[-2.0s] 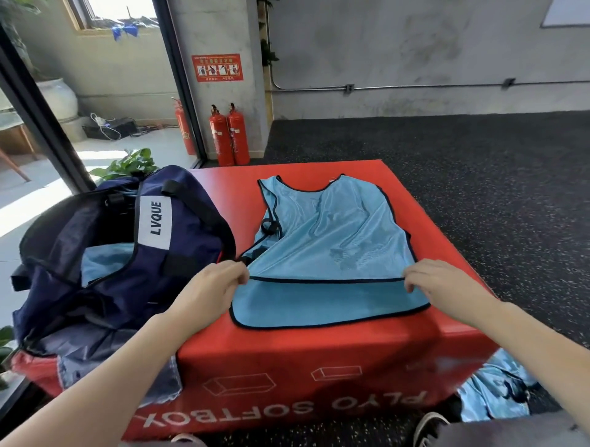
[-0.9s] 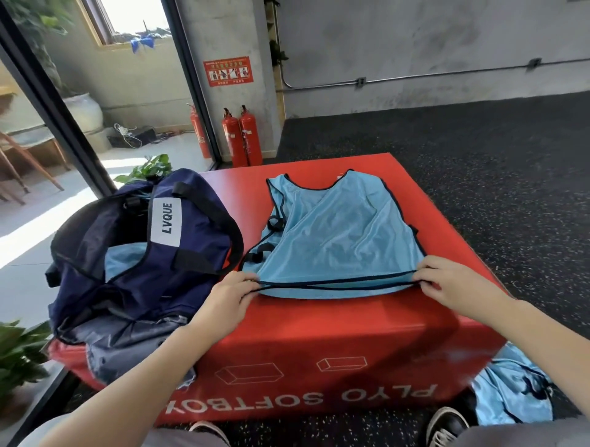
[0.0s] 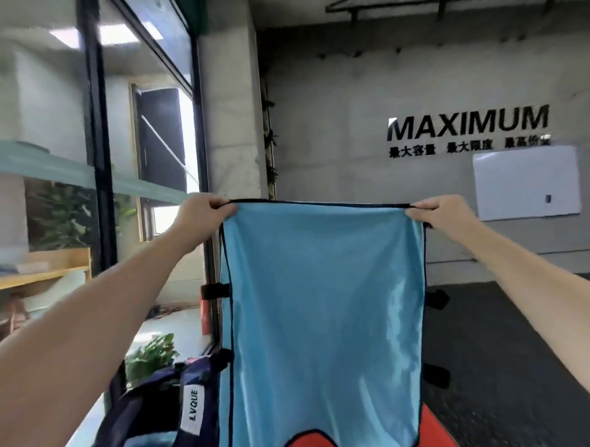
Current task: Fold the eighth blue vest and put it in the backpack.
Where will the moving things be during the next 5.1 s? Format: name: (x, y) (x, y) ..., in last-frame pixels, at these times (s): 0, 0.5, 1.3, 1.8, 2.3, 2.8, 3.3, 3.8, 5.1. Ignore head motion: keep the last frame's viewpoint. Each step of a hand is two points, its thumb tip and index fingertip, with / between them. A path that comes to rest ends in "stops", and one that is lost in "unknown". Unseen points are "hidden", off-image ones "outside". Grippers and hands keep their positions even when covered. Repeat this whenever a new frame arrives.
light blue vest with black trim: (324, 323) (316, 336) (318, 410) (311, 344) (306, 283) (331, 437) outside outside outside
left hand: (238, 205)/(236, 212) (227, 233)/(222, 241) (255, 348)/(253, 348) (263, 280)/(262, 281) (243, 272)/(243, 271) outside (262, 431)/(271, 427) (315, 420)/(321, 404) (369, 370)/(370, 370)
right hand: (405, 212)/(407, 208) (381, 232)/(386, 233) (370, 343)/(368, 340) (358, 279)/(361, 278) (363, 269)/(367, 267) outside (408, 425)/(404, 422) (397, 407)/(408, 419) (375, 379)/(376, 382)

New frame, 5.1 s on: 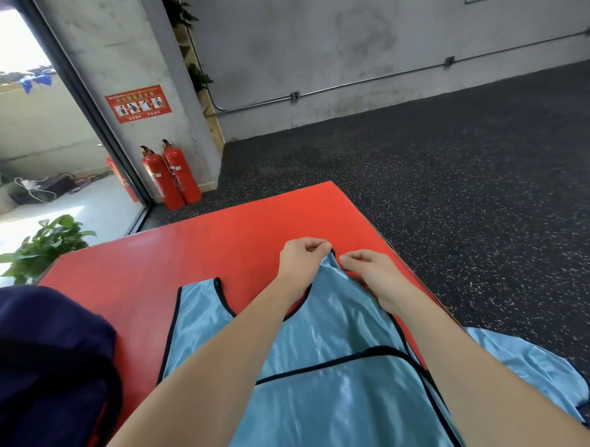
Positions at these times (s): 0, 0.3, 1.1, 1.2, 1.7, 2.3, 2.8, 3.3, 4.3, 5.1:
light blue vest with black trim: (323, 369) (317, 367) (320, 360) (320, 360) (323, 360) (321, 362) (309, 378) (294, 415) (287, 374) outside
left hand: (328, 245)/(331, 244) (321, 253)/(309, 263) (318, 232)/(322, 248) (319, 235)/(319, 251) (315, 237)/(313, 249) (321, 247)/(321, 233) (318, 309)/(316, 289) (200, 397)/(200, 360) (146, 313)/(158, 306) (166, 386)/(168, 367)
right hand: (339, 258)/(340, 260) (334, 265)/(333, 260) (359, 227)/(341, 256) (359, 224)/(343, 248) (360, 242)/(357, 230) (363, 248)/(359, 232) (321, 297)/(331, 273) (322, 339)/(345, 339) (369, 264)/(366, 257) (391, 336)/(393, 331)

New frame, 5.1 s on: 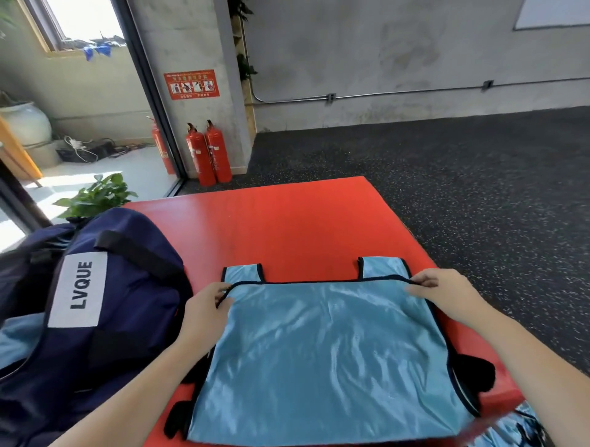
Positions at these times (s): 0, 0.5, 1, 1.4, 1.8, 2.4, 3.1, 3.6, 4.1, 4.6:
light blue vest with black trim: (330, 358) (316, 326) (316, 334) (309, 325) (314, 331) (319, 337) (322, 340) (327, 338) (334, 286) (330, 281)
left hand: (229, 300)/(230, 288) (220, 260)/(220, 256) (237, 280)/(234, 266) (365, 345)/(352, 315) (443, 375)/(412, 332) (451, 387)/(424, 335) (451, 399)/(427, 345) (271, 383)/(255, 346) (285, 305)/(273, 280) (253, 303)/(244, 298)
right hand: (406, 292)/(408, 288) (395, 245)/(394, 238) (389, 263)/(399, 256) (434, 330)/(430, 315) (452, 304)/(450, 300) (482, 378)/(476, 363) (452, 378)/(464, 371) (387, 390)/(382, 336) (365, 318)/(381, 294) (402, 352)/(401, 336)

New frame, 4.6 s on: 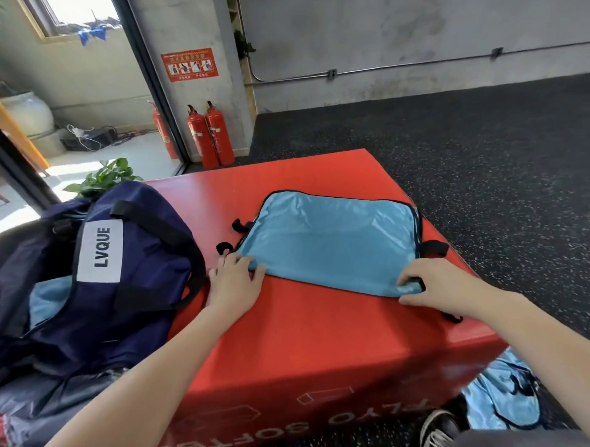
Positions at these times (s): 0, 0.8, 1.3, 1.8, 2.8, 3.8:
light blue vest with black trim: (332, 242) (304, 265) (295, 278) (301, 297) (313, 315) (298, 308)
left hand: (260, 266)/(252, 263) (241, 288)/(243, 272) (252, 359)/(251, 341) (241, 385)/(244, 371) (228, 274)/(228, 276) (236, 241)/(227, 237)
right hand: (400, 302)/(399, 289) (241, 340)/(244, 330) (369, 346)/(369, 321) (390, 359)/(382, 352) (353, 250)/(356, 261) (274, 246)/(284, 241)

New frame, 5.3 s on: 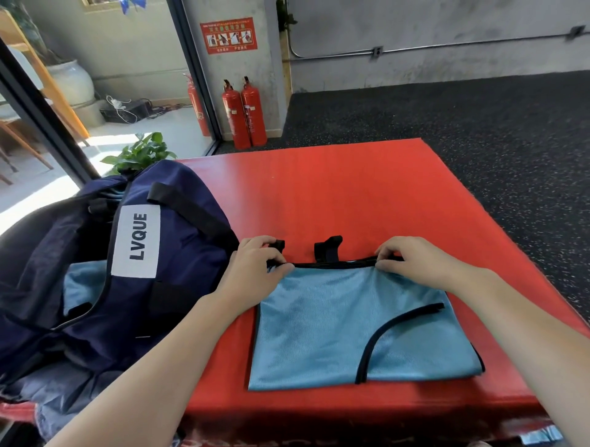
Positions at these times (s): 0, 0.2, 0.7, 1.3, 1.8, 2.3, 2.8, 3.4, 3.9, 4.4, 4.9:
light blue vest with black trim: (358, 324) (357, 324) (351, 327) (343, 316) (342, 317) (350, 333) (368, 362) (359, 317) (355, 314) (352, 310) (364, 285)
left hand: (291, 264)/(286, 268) (287, 261)/(285, 259) (314, 244)/(309, 240) (365, 267)/(369, 245) (326, 414)/(314, 368) (294, 402)/(298, 396) (297, 356)/(298, 359) (307, 292)/(284, 269) (294, 308)/(304, 301) (301, 292)/(316, 289) (336, 319)/(337, 314)
right hand: (375, 265)/(379, 267) (377, 264)/(380, 261) (393, 289)/(404, 287) (407, 348)/(412, 330) (408, 415)/(390, 354) (412, 404)/(405, 389) (433, 345)/(439, 357) (381, 269)/(386, 273) (375, 269)/(387, 271) (344, 329)/(361, 343) (388, 286)/(395, 282)

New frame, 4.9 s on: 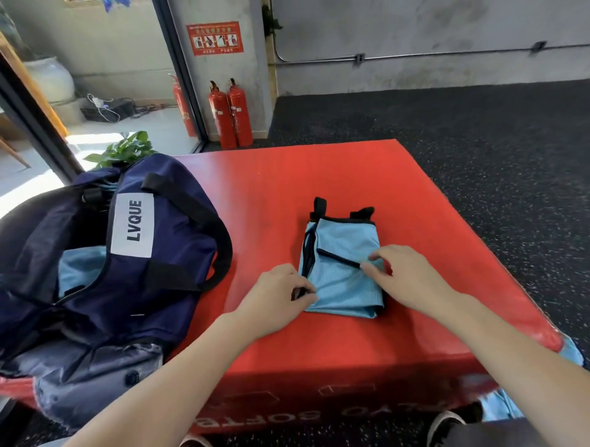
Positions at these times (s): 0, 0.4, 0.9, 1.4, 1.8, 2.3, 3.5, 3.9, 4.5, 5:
light blue vest with black trim: (341, 265) (343, 264) (338, 258) (352, 289) (348, 286) (354, 289) (334, 288) (312, 274) (133, 263) outside
left hand: (316, 295)/(317, 291) (313, 298)/(319, 298) (317, 289)/(314, 291) (324, 275)/(317, 279) (319, 259)/(317, 256) (331, 274)/(347, 271) (324, 285)/(330, 269) (291, 263)/(296, 257) (114, 282)/(92, 256) outside
right hand: (361, 265)/(368, 263) (336, 311)/(338, 306) (338, 307)/(346, 291) (386, 284)/(386, 285) (373, 263)/(376, 265) (367, 265)/(373, 270) (352, 293)/(345, 282) (336, 294)/(334, 269) (191, 252)/(179, 252) (45, 243)/(24, 239)

